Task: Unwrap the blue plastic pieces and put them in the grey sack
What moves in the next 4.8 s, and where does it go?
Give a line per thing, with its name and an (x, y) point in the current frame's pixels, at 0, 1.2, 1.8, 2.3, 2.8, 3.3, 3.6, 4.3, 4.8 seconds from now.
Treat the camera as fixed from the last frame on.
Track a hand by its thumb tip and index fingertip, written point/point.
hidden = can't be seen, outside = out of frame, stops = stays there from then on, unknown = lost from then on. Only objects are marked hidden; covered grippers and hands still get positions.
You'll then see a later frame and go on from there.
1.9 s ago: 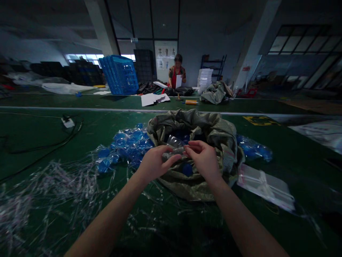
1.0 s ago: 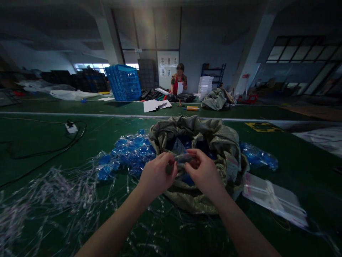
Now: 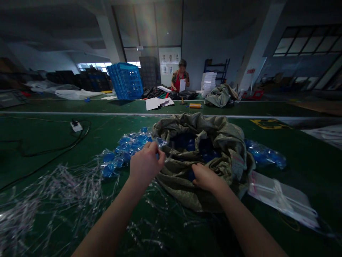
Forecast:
small clear plastic bag: (159, 145) (170, 155) (174, 149) (176, 144) (174, 153) (176, 154) (177, 154) (182, 156) (181, 145)
round blue plastic piece: (192, 175) (179, 162) (181, 158) (185, 151) (184, 152) (182, 154) (183, 155) (183, 157) (177, 150)
left hand: (159, 150)/(157, 153) (175, 160)/(174, 164) (178, 161)/(175, 163) (183, 165)/(175, 174) (186, 172)/(190, 172) (162, 145)/(171, 146) (178, 158)/(176, 150) (178, 156)/(178, 152) (171, 148)/(175, 150)
right hand: (196, 180)/(193, 173) (178, 165)/(177, 155) (180, 161)/(184, 157) (189, 153)/(190, 156) (186, 155)/(191, 152) (184, 159)/(189, 150) (184, 159)/(186, 149) (186, 160)/(184, 151) (186, 155)/(186, 152)

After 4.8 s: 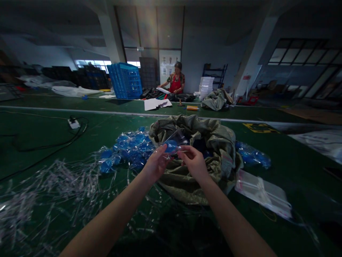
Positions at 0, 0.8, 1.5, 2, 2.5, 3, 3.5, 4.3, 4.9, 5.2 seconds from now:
small clear plastic bag: (175, 143) (177, 145) (173, 153) (174, 163) (177, 178) (179, 187) (181, 187) (180, 189) (180, 186) (178, 186)
round blue plastic piece: (171, 146) (176, 152) (171, 160) (172, 168) (175, 182) (179, 187) stops
left hand: (166, 145)/(170, 147) (169, 147)/(169, 146) (168, 151)/(169, 152) (165, 156)/(165, 158) (170, 166)/(168, 168) (185, 172)/(188, 168) (187, 171)/(184, 172) (186, 173)/(186, 174) (175, 158)/(176, 158) (148, 149)/(147, 148)
right hand: (179, 151)/(180, 149) (185, 148)/(183, 151) (182, 153)/(181, 156) (184, 159)/(184, 162) (185, 169)/(185, 169) (186, 172)/(183, 170) (189, 174)/(184, 174) (189, 175)/(183, 174) (188, 175)/(184, 174) (189, 172)/(186, 170)

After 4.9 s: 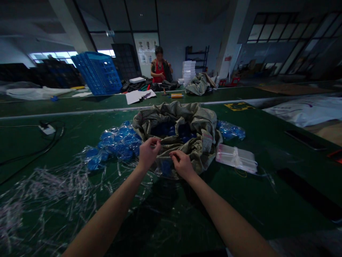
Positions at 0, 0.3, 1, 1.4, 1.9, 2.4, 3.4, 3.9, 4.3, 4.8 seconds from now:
left hand: (159, 142)/(160, 143) (132, 139)/(130, 139) (156, 154)/(157, 154) (152, 153)/(152, 154) (155, 154)/(155, 158) (156, 161)/(159, 166) (156, 169)/(160, 166) (156, 159)/(158, 162) (151, 162)/(156, 156) (151, 163)/(152, 167)
right hand: (172, 155)/(169, 156) (173, 153)/(171, 152) (170, 158)/(171, 153) (173, 154)/(171, 155) (174, 152)/(173, 151) (170, 159)/(174, 151) (174, 161)/(175, 152) (170, 157)/(173, 150) (171, 160)/(174, 153) (168, 151)/(168, 152)

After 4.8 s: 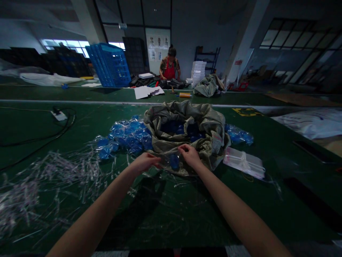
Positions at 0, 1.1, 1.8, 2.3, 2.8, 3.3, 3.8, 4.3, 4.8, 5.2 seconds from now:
small clear plastic bag: (172, 159) (173, 161) (173, 159) (172, 160) (174, 159) (174, 160) (174, 162) (174, 164) (168, 166) (130, 147)
round blue plastic piece: (174, 161) (174, 162) (175, 163) (174, 162) (174, 162) (175, 164) (176, 164) (174, 165) (169, 168) (131, 147)
left hand: (162, 158)/(162, 162) (168, 160)/(168, 162) (166, 154)/(164, 155) (162, 149)/(162, 156) (165, 155)/(165, 161) (168, 163)/(166, 164) (169, 164)/(167, 165) (173, 163)/(169, 164) (166, 168)/(162, 166) (133, 147)/(129, 148)
right hand: (179, 148)/(178, 149) (181, 158)/(180, 159) (179, 151)/(179, 150) (181, 153)/(180, 152) (182, 149)/(182, 149) (183, 159)/(184, 152) (182, 161)/(181, 156) (179, 163)/(181, 162) (173, 166)/(172, 161) (190, 159)/(188, 158)

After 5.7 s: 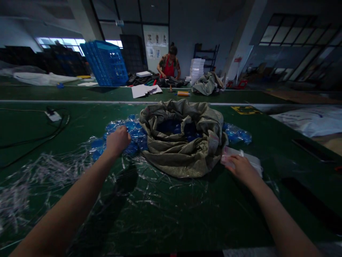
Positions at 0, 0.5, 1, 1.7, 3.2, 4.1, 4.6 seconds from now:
small clear plastic bag: hidden (239, 159) (239, 155) (182, 152) (168, 146) (173, 145) (168, 143)
round blue plastic piece: hidden hidden (185, 153) (179, 167) (179, 167) (187, 147) (181, 153)
left hand: (129, 134)/(128, 132) (172, 129)/(173, 127) (183, 153)/(184, 146) (169, 155)/(170, 154) (164, 154)/(162, 158) (172, 148)/(169, 149) (175, 148)/(172, 152)
right hand: (226, 165)/(226, 159) (240, 165)/(236, 164) (247, 152)/(246, 153) (193, 147)/(194, 153) (174, 153)/(177, 152) (186, 149)/(187, 142) (182, 157)/(180, 149)

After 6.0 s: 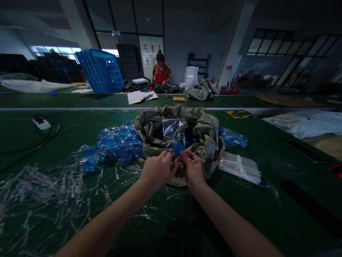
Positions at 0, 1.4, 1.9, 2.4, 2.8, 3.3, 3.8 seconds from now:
small clear plastic bag: (174, 135) (174, 140) (175, 136) (176, 138) (176, 138) (175, 140) (174, 144)
left hand: (175, 159)/(169, 161) (178, 152)/(175, 152) (185, 160)/(179, 161) (180, 162)/(181, 162) (186, 160)/(182, 160) (191, 158)/(188, 158) (176, 143)/(174, 143)
right hand: (181, 151)/(186, 152) (182, 153)/(191, 143) (186, 148)/(193, 144) (186, 146)/(188, 145) (185, 151)/(196, 142) stops

